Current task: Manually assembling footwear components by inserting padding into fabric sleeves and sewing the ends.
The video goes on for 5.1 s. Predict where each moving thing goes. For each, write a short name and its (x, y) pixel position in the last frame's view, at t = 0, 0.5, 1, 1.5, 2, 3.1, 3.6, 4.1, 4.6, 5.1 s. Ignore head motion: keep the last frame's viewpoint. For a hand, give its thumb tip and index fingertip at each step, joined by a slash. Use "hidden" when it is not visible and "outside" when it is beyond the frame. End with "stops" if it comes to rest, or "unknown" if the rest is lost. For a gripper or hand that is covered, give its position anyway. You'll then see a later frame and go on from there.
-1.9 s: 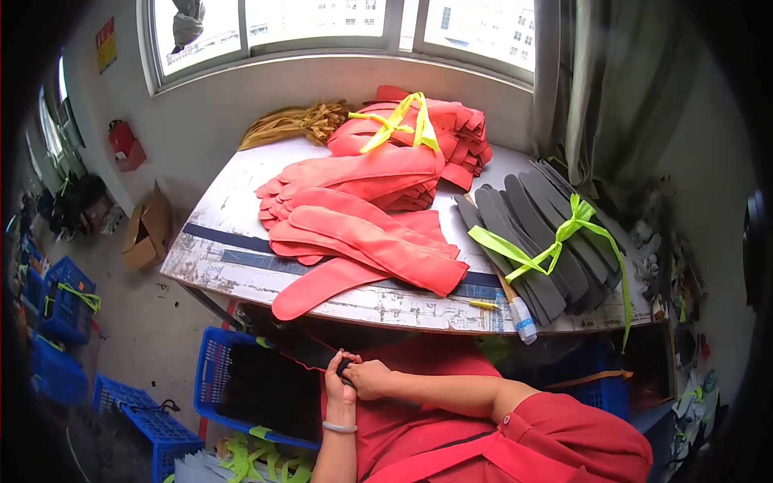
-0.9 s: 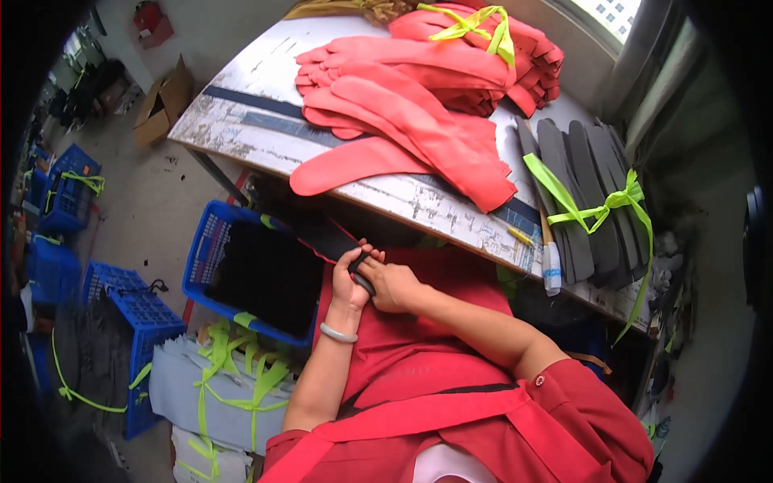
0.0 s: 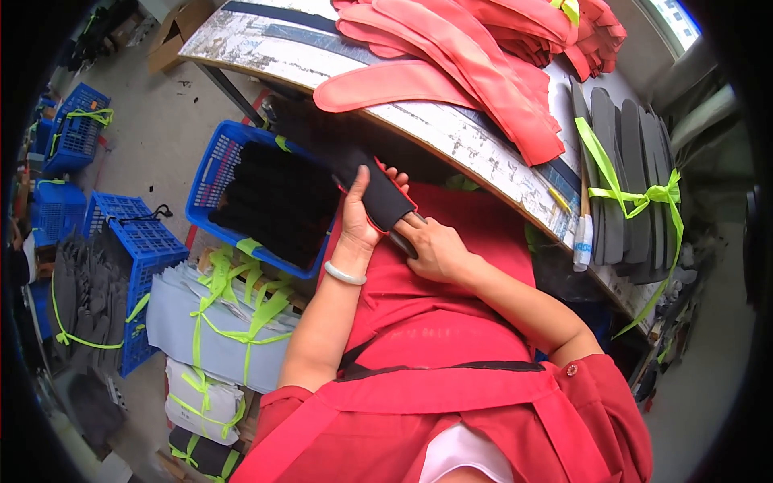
black and red fabric sleeve: (343, 159) (346, 147) (329, 134) (332, 151) (331, 146) (428, 105) (476, 96) (307, 173) (313, 149) (304, 197)
gray foam padding strip: (403, 245) (400, 240) (388, 229) (375, 217) (366, 215) hidden hidden hidden hidden hidden
left hand: (364, 166)/(384, 167) (370, 170)/(388, 174) (380, 177)/(384, 169) (369, 174)/(382, 169) (366, 175)/(379, 170) (433, 247)/(443, 276) (454, 305)/(445, 317) (355, 183)/(379, 187) (376, 199)/(381, 195) (384, 219)/(380, 208)
right hand: (413, 254)/(398, 227) (417, 240)/(389, 212) (399, 222)/(384, 211) (387, 215)/(368, 197) (388, 216)/(370, 205) (409, 126)/(392, 141) (462, 101)/(440, 109) (402, 232)/(386, 211) (382, 260)/(390, 262) (408, 220)/(402, 217)

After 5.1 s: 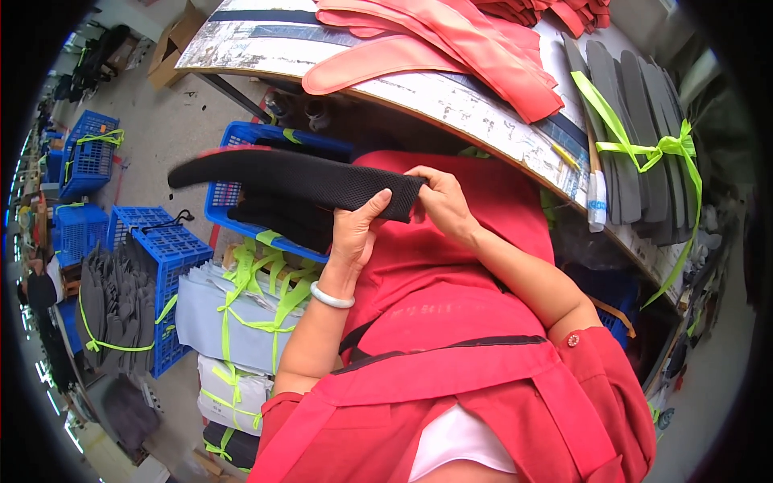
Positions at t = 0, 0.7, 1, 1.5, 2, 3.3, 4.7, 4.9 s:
black and red fabric sleeve: (302, 178) (294, 150) (309, 202) (314, 199) (284, 163) (361, 286) (318, 153) (309, 154)
left hand: (381, 189)/(378, 180) (416, 228)/(413, 209) (300, 178)/(306, 175) (271, 162)/(277, 162) (223, 116)/(236, 113) (403, 225)/(400, 226) (347, 184)/(349, 179) (369, 207)/(376, 205)
right hand: (408, 190)/(401, 187) (384, 185)/(398, 185) (395, 232)/(410, 225) (421, 241)/(431, 232) (389, 230)/(394, 226) (376, 176)/(393, 199) (368, 219)/(368, 221) (372, 220)/(376, 208)

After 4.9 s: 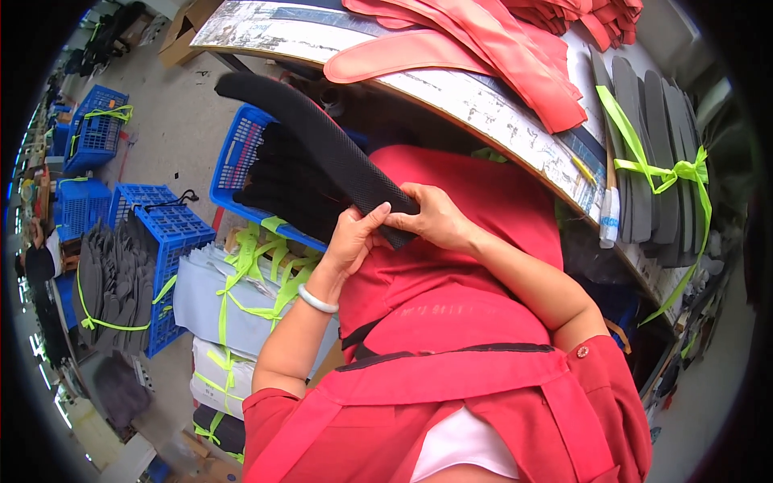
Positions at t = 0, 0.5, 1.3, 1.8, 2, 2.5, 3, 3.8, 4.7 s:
black and red fabric sleeve: (326, 145) (308, 167) (308, 167) (318, 173) (338, 179) (342, 208) (329, 191) (312, 164) hidden
left hand: (385, 204)/(391, 203) (353, 175)/(358, 171) (350, 165)/(364, 161) (378, 172)/(383, 165) (247, 172)/(267, 162) (227, 187)/(238, 183) (400, 210)/(402, 195) (392, 216)/(393, 204) (360, 231)/(367, 228)
right hand: (387, 217)/(391, 205) (397, 207)/(399, 205) (411, 193)/(401, 187) (412, 191)/(405, 183) (439, 192)/(432, 187) (434, 224)/(431, 212) (420, 213)/(417, 214) (400, 202)/(403, 206) (388, 201)/(388, 203)

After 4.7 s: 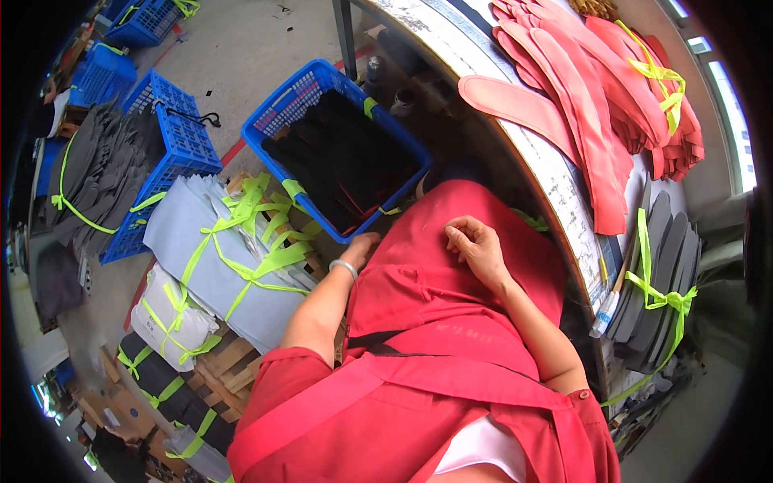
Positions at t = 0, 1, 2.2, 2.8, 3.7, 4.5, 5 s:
red fabric sleeve with black side: (582, 121) (519, 115) (477, 206) (488, 208) (479, 160) (490, 172) (486, 178)
gray foam padding strip: hidden hidden (625, 277) (547, 209) (557, 253) (560, 299) (557, 297)
left hand: (379, 235)/(385, 235) (544, 197)/(547, 200) (511, 136)/(517, 137) (503, 124)/(514, 132) (538, 168)/(542, 161) (524, 173)/(544, 178) (525, 178)/(545, 184)
right hand: (450, 227)/(446, 229) (561, 225)/(569, 220) (605, 315)/(626, 307) (524, 306)/(547, 286) (539, 216)/(565, 197) (548, 203)/(554, 197) (539, 208)/(545, 202)

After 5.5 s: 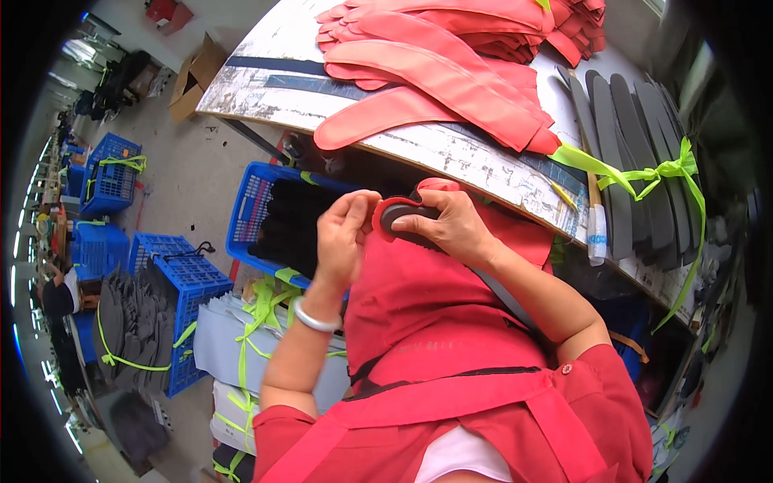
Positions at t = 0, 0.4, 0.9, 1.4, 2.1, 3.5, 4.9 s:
red fabric sleeve with black side: (465, 203) (466, 212) (474, 223) (474, 228) (302, 173) (349, 197) (344, 190)
gray foam padding strip: (481, 272) (469, 279) (482, 277) (462, 270) (462, 277) (460, 277) (449, 282)
left hand: (358, 200)/(376, 190) (397, 226)/(408, 226) (395, 224)/(395, 229) (403, 222)/(405, 217) (383, 183)/(410, 163) (390, 188)/(398, 185) (393, 201)/(399, 193)
right hand: (398, 225)/(411, 218) (391, 241)/(409, 242) (413, 223)/(416, 225) (413, 223)/(421, 219) (394, 183)/(397, 130) (405, 233)/(391, 215) (412, 251)/(395, 229)

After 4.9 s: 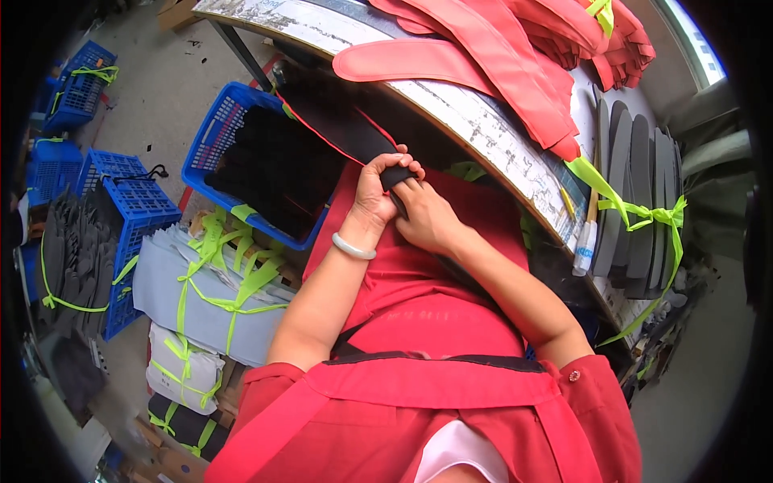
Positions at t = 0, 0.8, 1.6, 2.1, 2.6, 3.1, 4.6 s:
red fabric sleeve with black side: (344, 129) (349, 126) (354, 134) (354, 129) (358, 134) (368, 134) (369, 139)
gray foam padding strip: (440, 257) (417, 221) (446, 256) (416, 221) (443, 250) (414, 219) (426, 235)

